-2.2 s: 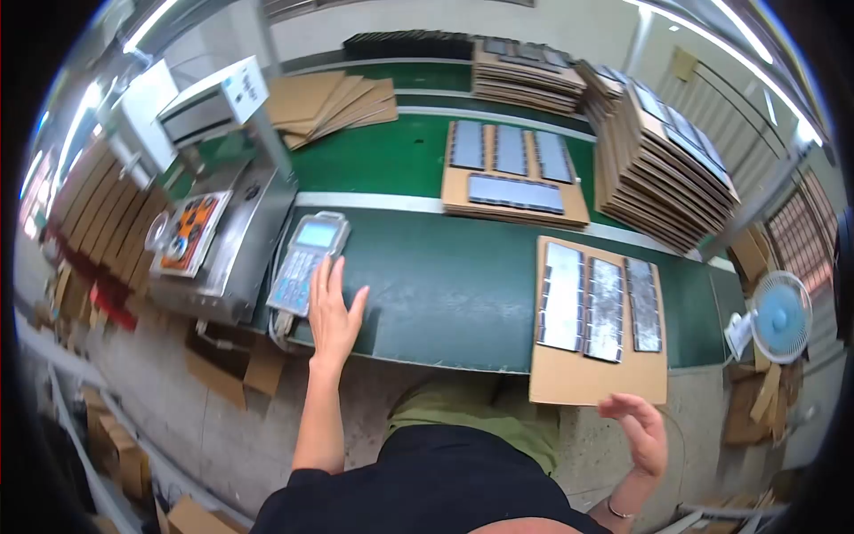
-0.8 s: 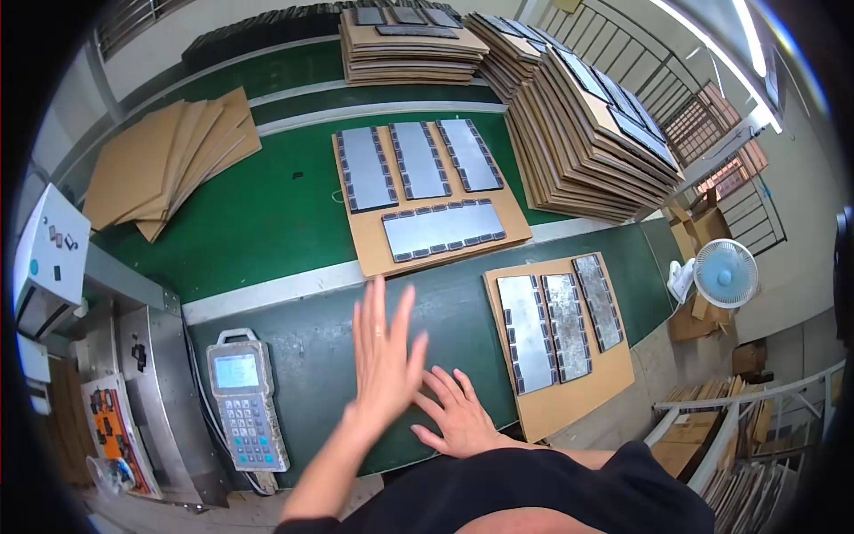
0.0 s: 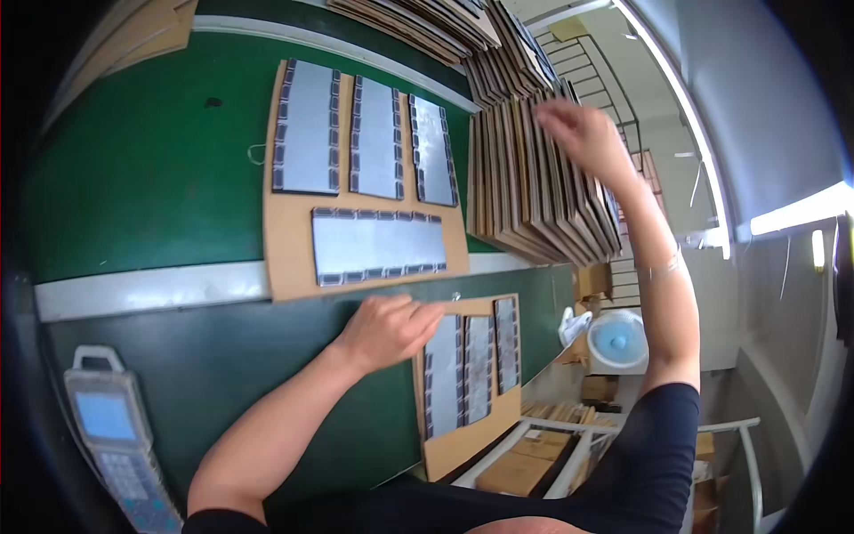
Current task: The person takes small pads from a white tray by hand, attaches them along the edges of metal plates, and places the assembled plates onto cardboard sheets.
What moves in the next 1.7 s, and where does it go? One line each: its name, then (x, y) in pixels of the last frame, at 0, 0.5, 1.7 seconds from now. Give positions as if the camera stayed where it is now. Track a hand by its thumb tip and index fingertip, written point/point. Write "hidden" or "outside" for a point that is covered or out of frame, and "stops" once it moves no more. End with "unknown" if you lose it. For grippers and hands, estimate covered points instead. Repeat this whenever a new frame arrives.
left hand: (433, 316)/(429, 314) (416, 314)/(415, 305) (405, 303)/(406, 296)
right hand: (545, 120)/(540, 112) (516, 60)/(533, 59) (507, 89)/(506, 89)

